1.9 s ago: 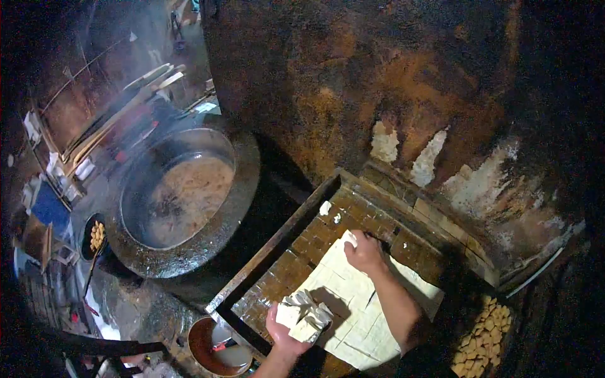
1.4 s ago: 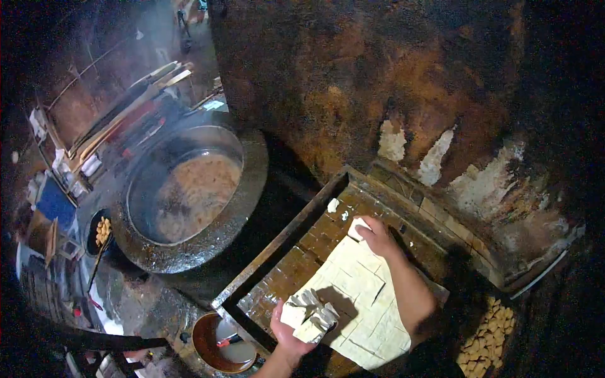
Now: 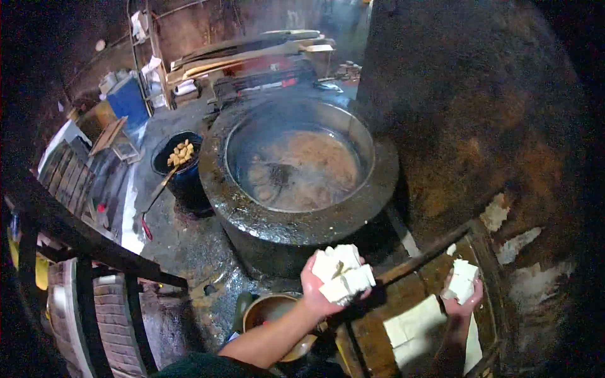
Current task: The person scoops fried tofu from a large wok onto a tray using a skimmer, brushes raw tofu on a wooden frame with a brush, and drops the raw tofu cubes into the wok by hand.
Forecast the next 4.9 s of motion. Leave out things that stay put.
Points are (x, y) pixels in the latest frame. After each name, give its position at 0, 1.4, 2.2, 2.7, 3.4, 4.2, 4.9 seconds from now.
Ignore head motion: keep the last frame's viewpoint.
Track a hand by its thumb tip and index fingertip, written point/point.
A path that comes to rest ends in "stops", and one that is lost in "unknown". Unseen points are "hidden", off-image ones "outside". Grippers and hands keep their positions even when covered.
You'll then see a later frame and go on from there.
handful of raw tofu cubes: (401, 331) (401, 331) (441, 333) (437, 347) outside outside (153, 140)
left hand: (319, 251)/(352, 249) (358, 321)/(362, 285) (368, 322)/(372, 296) (368, 323)/(372, 296) (360, 326)/(360, 297) (319, 315)/(369, 318) (212, 175)/(230, 171)
right hand: (477, 274)/(464, 266) (404, 320)/(423, 310) (425, 303)/(429, 295) (415, 317)/(427, 305) (358, 354)/(387, 333) outside/(393, 336) (219, 202)/(233, 184)

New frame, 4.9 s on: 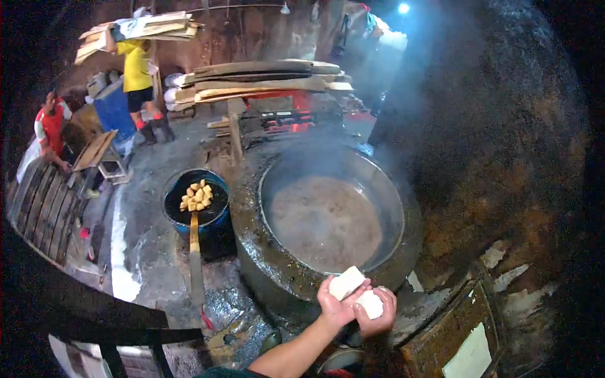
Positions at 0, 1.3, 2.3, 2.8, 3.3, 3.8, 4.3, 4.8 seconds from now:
handful of raw tofu cubes: hidden (497, 329) (489, 334) (493, 334) (486, 338) (483, 344) (473, 346) (473, 346)
left hand: (332, 276)/(355, 272) (434, 364)/(441, 339) (448, 362)/(444, 347) (450, 360)/(446, 347) (449, 360)/(442, 347) (448, 361)/(441, 348) (450, 360)/(442, 348) (455, 363)/(448, 349)
right hand: (355, 307)/(374, 291) (420, 371)/(432, 358) (482, 324)/(487, 318) (490, 323)/(487, 323) (479, 336)/(486, 326) (477, 346)/(478, 340) (468, 345)/(474, 336) (473, 339)/(473, 334)

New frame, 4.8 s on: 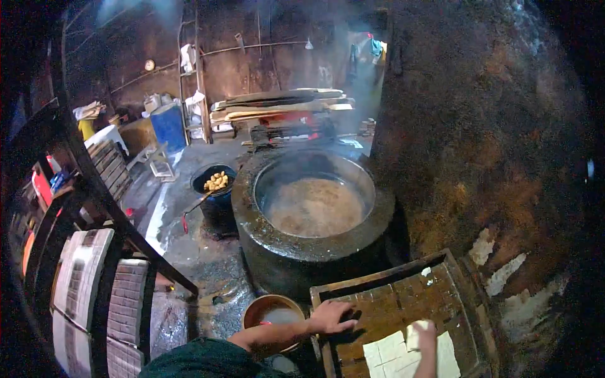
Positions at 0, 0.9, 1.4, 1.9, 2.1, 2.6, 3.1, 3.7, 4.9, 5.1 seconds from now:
handful of raw tofu cubes: (416, 335) (274, 226) (281, 211) hidden hidden hidden hidden hidden hidden hidden
handful of raw tofu cubes: hidden hidden hidden (385, 343) (385, 343) (384, 352) (377, 351) (364, 351) (353, 342) (356, 346)
left hand: (355, 323)/(353, 304) (269, 211)/(278, 214) (304, 213)/(301, 211) (324, 287)/(338, 275) (333, 299)/(341, 282) (339, 328)/(343, 306) (340, 326)/(343, 306) (362, 336)/(361, 324) (358, 326)/(366, 336) (362, 335)/(371, 337)
right hand: (415, 323)/(420, 320) (321, 280)/(333, 275) (315, 271)/(326, 269) (318, 285)/(329, 285) (331, 295)/(338, 293) (393, 337)/(407, 332) (379, 343)/(391, 341) (357, 351)/(373, 341) (446, 334)/(454, 330) (433, 343)/(442, 340)

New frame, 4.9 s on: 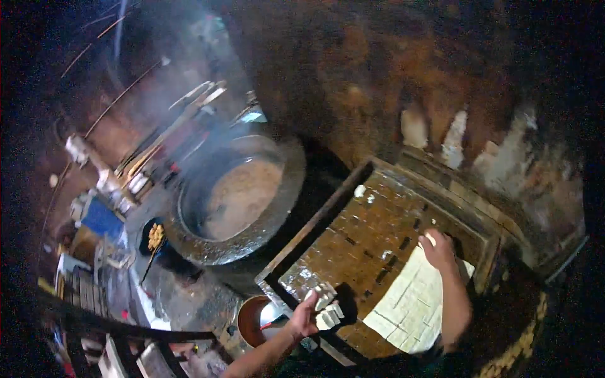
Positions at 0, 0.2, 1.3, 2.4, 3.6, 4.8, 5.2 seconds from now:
handful of raw tofu cubes: (324, 306) (327, 310) (320, 320) (309, 302) (188, 232) hidden hidden
handful of raw tofu cubes: (427, 245) (418, 259) (414, 268) (304, 303) (187, 227) hidden hidden
left hand: (313, 292)/(331, 294) (318, 300)/(333, 295) (301, 301)/(320, 306) (278, 281)/(303, 281) (189, 227)/(195, 222) (295, 277)/(283, 253) (297, 275)/(287, 253)
right hand: (420, 243)/(427, 232) (412, 260)/(420, 250) (404, 268)/(412, 256) (302, 316)/(301, 281) (177, 227)/(179, 217) (442, 287)/(459, 281) (467, 265)/(479, 267)

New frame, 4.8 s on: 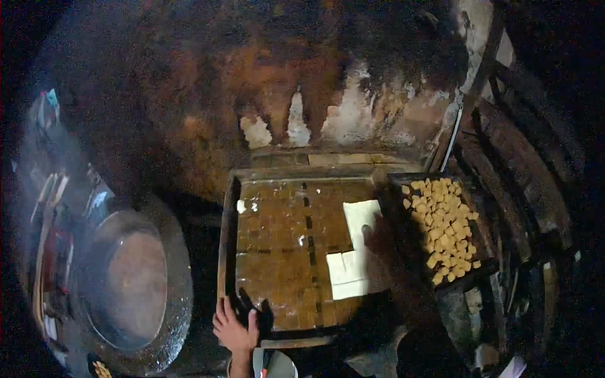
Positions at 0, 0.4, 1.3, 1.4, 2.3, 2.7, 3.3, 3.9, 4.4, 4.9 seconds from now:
handful of raw tofu cubes: (362, 213) (363, 212) (359, 205) (357, 204) (275, 286) (289, 305) (293, 313) (296, 319) (304, 317) (302, 301)
handful of raw tofu cubes: hidden hidden hidden hidden (379, 227) (371, 232) (365, 233) (350, 231) (345, 231) (323, 276)
left hand: (252, 312)/(224, 301) (252, 310)/(226, 298) (253, 310)/(226, 299) (253, 309)/(226, 298) (268, 284)/(291, 270) (268, 300)/(288, 293) (269, 306)/(291, 297) (270, 315)/(292, 306) (281, 311)/(300, 303) (282, 290)/(309, 272)
right hand: (366, 228)/(376, 215) (369, 203)/(379, 198) (359, 194)/(366, 192) (354, 193)/(360, 195) (281, 294)/(282, 272) (376, 224)/(389, 213) (367, 220)/(375, 219) (344, 230)/(355, 225) (337, 234)/(345, 224) (308, 278)/(312, 260)

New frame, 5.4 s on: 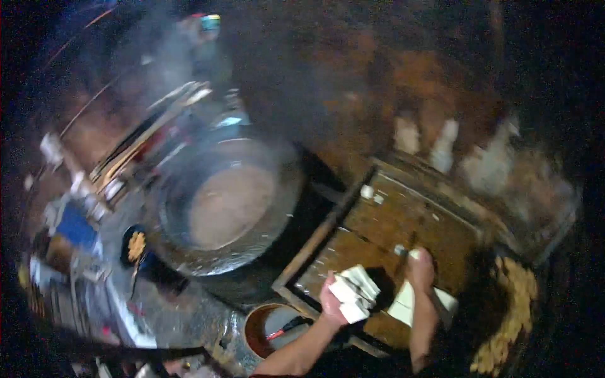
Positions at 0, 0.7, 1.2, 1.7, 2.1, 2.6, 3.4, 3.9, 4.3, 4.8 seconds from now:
handful of raw tofu cubes: (350, 301) (241, 263) (210, 245) (192, 232) hidden hidden hidden hidden hidden hidden
handful of raw tofu cubes: (360, 283) (196, 260) hidden hidden hidden hidden hidden hidden hidden hidden
handful of raw tofu cubes: (415, 255) (157, 256) hidden hidden hidden hidden hidden hidden hidden hidden
handful of raw tofu cubes: hidden hidden hidden hidden (326, 287) (417, 303) (433, 304) (421, 306) (420, 307) (410, 322)
left hand: (329, 274)/(358, 272) (212, 250)/(221, 245) unknown
right hand: (413, 259)/(421, 250) (175, 264)/(182, 246) unknown

